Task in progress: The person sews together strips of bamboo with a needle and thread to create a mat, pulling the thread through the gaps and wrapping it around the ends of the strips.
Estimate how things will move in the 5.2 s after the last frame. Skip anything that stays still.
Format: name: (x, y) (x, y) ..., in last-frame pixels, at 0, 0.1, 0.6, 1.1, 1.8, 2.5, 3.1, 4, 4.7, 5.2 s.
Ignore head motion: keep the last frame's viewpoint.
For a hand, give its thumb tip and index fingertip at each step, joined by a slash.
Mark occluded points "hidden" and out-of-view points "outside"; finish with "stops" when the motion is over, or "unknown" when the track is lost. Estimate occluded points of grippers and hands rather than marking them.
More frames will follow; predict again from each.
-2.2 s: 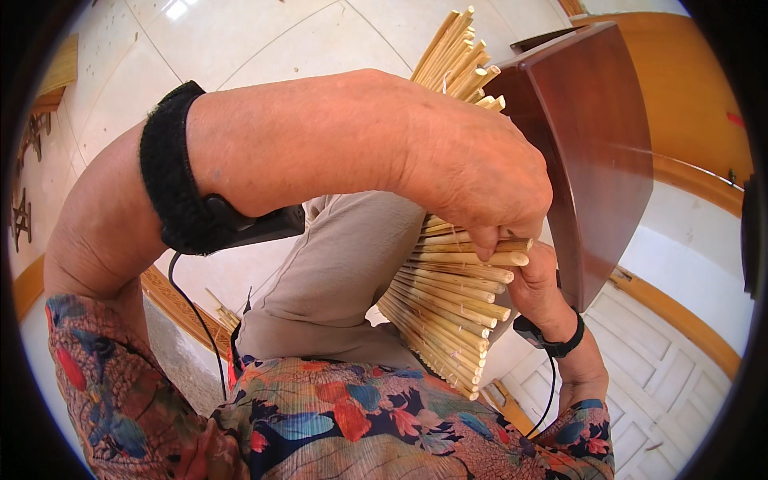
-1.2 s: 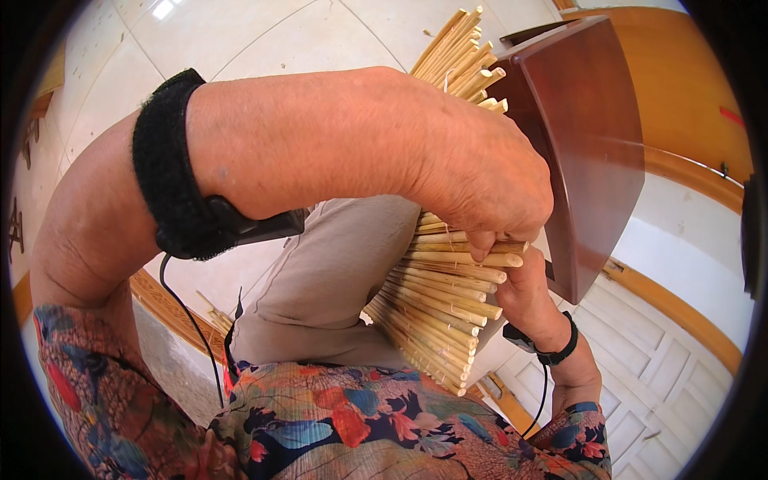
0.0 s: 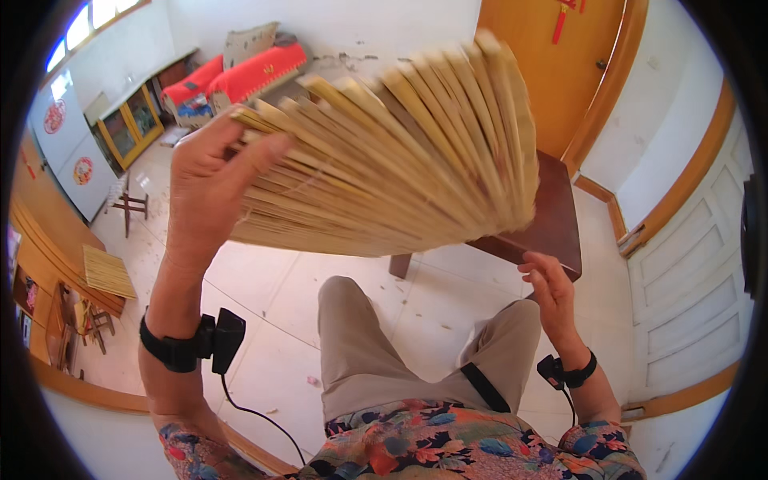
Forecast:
bamboo strip mat: (390, 168) (382, 142) (469, 198) (472, 250) (472, 268) (469, 266) (477, 278) (481, 279) (488, 275) (489, 277)
needle with thread: hidden hidden hidden hidden (432, 277) (406, 262) (417, 221) (483, 193) (428, 268) (414, 251)
left hand: (285, 133)/(282, 132) (235, 117)/(238, 119) (346, 204)/(356, 204) (375, 242)/(381, 247) (390, 269)/(393, 268) (398, 269)/(399, 268) (405, 269)/(409, 267) (409, 266)/(410, 263) (415, 269)/(414, 269) (414, 275)/(413, 271)
right hand: (535, 273)/(527, 258) (527, 277)/(522, 257) (505, 287)/(507, 257) (481, 311)/(480, 291) (442, 281)/(441, 277) (416, 267)/(418, 265) (423, 211)/(423, 220) (483, 195)/(485, 203) (430, 268)/(435, 268) (414, 262)/(417, 263)

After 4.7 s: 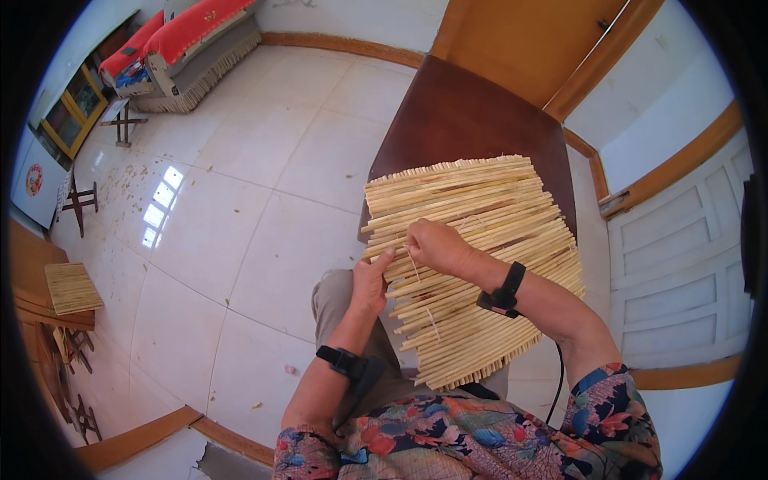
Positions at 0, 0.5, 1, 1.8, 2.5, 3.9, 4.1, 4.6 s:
bamboo strip mat: (474, 254) (474, 255) (470, 261) (468, 260) (477, 240) (484, 233) stops
needle with thread: (407, 246) (396, 240) (374, 259) (505, 241) (594, 193) (474, 278) stops
left hand: (393, 249)/(391, 243) (391, 254)/(389, 245) (375, 262)/(377, 258) (404, 271)/(408, 262) (412, 276)/(414, 253) (419, 319)/(417, 286) (416, 321)/(414, 288) (418, 325)/(416, 293)
right hand: (410, 246)/(415, 245) (397, 256)/(399, 252) (376, 263)/(385, 267) (516, 243)/(523, 246) (609, 191)/(604, 192) (484, 284)/(474, 273) (486, 284)/(476, 275) (490, 286)/(476, 279)

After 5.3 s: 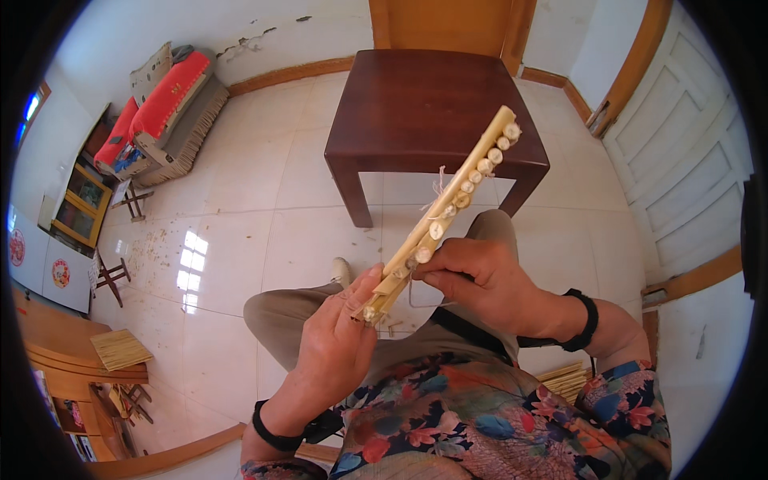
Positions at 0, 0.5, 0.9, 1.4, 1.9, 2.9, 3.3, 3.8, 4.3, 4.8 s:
bamboo strip mat: (442, 216) (415, 275) (422, 267) (434, 268) (431, 272) (434, 274) (434, 273) (433, 271) (421, 267) (412, 280)
needle with thread: (412, 278) (447, 324) (450, 278) (455, 293) hidden hidden hidden hidden hidden hidden
left hand: (366, 318)/(374, 274) (395, 332)/(406, 289) (411, 292)/(425, 264) (416, 295)/(430, 269) (429, 312)/(432, 281) (422, 324)/(430, 287) (421, 325)/(431, 287) (407, 314)/(416, 284) (385, 324)/(398, 298) (374, 346)/(383, 316)
right hand: (431, 278)/(418, 273) (446, 300)/(437, 303) (456, 272)/(446, 274) (464, 290)/(454, 292) (466, 303)/(460, 301) (462, 307)/(460, 311) (463, 309)/(464, 318) (469, 292)/(459, 300) (465, 309)/(459, 302) (457, 324)/(455, 302)

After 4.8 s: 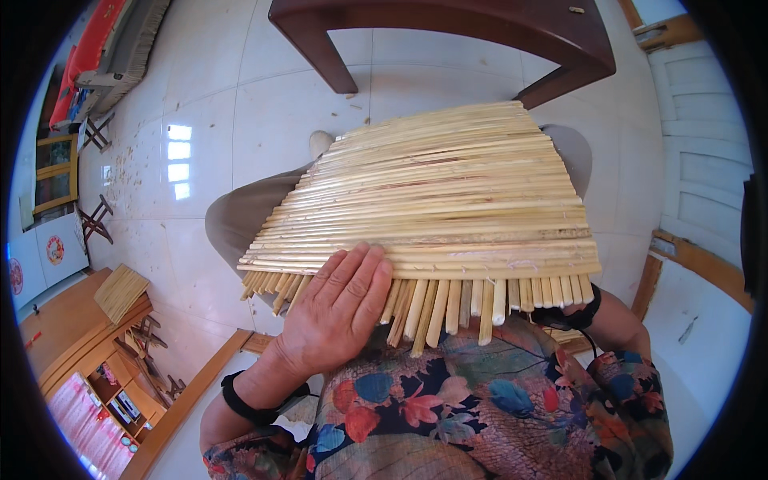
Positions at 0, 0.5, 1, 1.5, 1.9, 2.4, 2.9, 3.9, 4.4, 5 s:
bamboo strip mat: (426, 204) (431, 184) (428, 172) (429, 142) (438, 150) (432, 144) (425, 143) (431, 108) (425, 107) (419, 104)
needle with thread: hidden hidden (445, 206) (452, 179) (457, 162) (445, 156) (454, 165) (405, 121) (380, 131) (373, 131)
left hand: (371, 301)/(384, 263) (387, 267)/(396, 217) (420, 217)/(407, 191) (432, 153)/(399, 145) (433, 146)/(401, 137) (433, 152)/(404, 143) (420, 137)/(389, 134) (324, 98)/(311, 120) (306, 131)/(302, 155) (299, 136)/(301, 151)
right hand: (475, 245)/(474, 214) (470, 238)/(464, 206) (452, 213)/(453, 197) (456, 165)/(460, 163) (462, 175)/(468, 169) (452, 153)/(447, 157) (465, 184)/(468, 184) (432, 138)/(424, 119) (421, 157)/(399, 121) (421, 154)/(390, 122)

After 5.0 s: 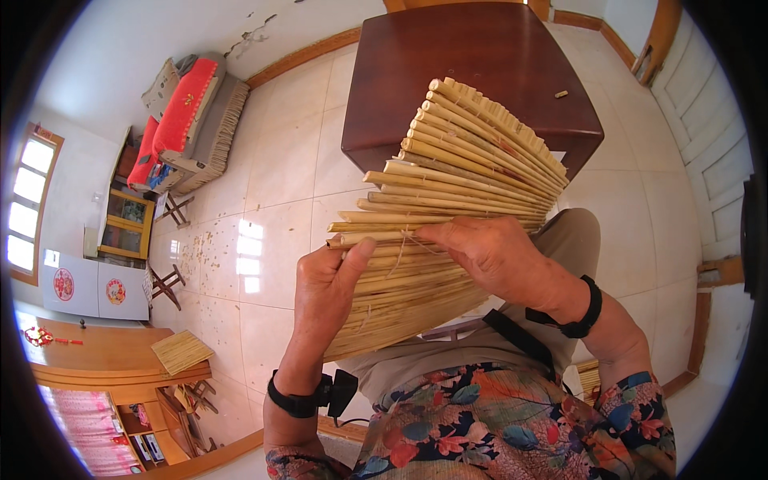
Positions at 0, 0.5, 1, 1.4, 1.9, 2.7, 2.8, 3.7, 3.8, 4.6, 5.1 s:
bamboo strip mat: (442, 216) (444, 216) (444, 215) (445, 214) (447, 216) (481, 277) (481, 274) (485, 279) (485, 279) (483, 275) (479, 279)
left hand: (367, 242)/(369, 252) (371, 242)/(368, 256) (371, 243)/(366, 261) (372, 243)/(366, 263) (381, 247)/(373, 261) (470, 334)/(466, 302) (470, 336)/(467, 303) (455, 359)/(470, 309) (455, 358)/(469, 310) (454, 347)/(471, 304) (462, 339)/(465, 294)
right hand: (445, 250)/(423, 231) (450, 248)/(425, 232) (455, 246)/(423, 228) (445, 243)/(424, 231) (455, 246)/(431, 236) (508, 322)/(504, 313) (511, 323)/(507, 319) (516, 334)/(506, 318) (514, 335)/(505, 320) (503, 325)/(500, 331) (505, 317)/(507, 327)

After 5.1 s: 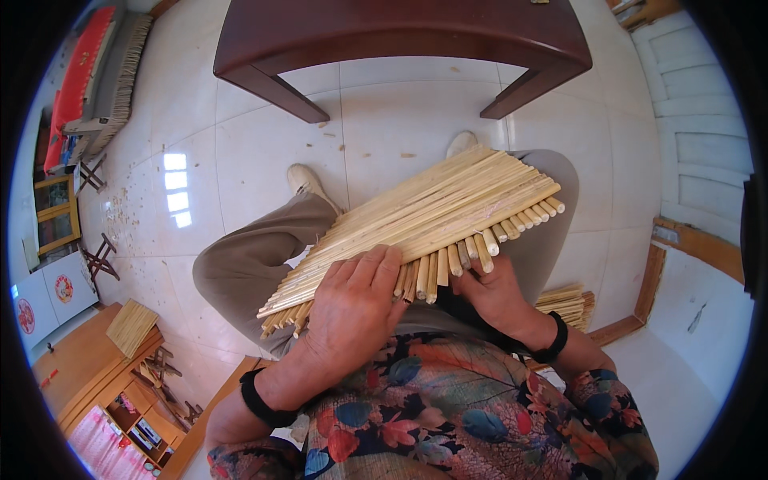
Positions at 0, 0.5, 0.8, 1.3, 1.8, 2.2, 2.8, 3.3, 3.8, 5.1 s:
bamboo strip mat: (414, 226) (416, 227) (417, 224) (417, 225) (417, 226) (416, 224) (394, 218) (336, 271) (304, 273) (353, 139)
left hand: (396, 301)/(396, 249) (409, 298)/(398, 251) (409, 294)/(399, 251) (405, 300)/(402, 250) (406, 300)/(403, 250) (407, 289)/(403, 247) (367, 252)/(376, 227) (268, 347)/(263, 328) (270, 357)/(266, 346) (325, 236)/(339, 215)
right hand: (449, 271)/(451, 281) (450, 270)/(451, 274) (449, 264)/(452, 284) (448, 263)/(448, 282) (450, 255)/(441, 256) (453, 233)/(434, 234) (485, 230)/(476, 211) (515, 222)/(495, 197) (492, 242)/(471, 240) (473, 218)/(476, 204)

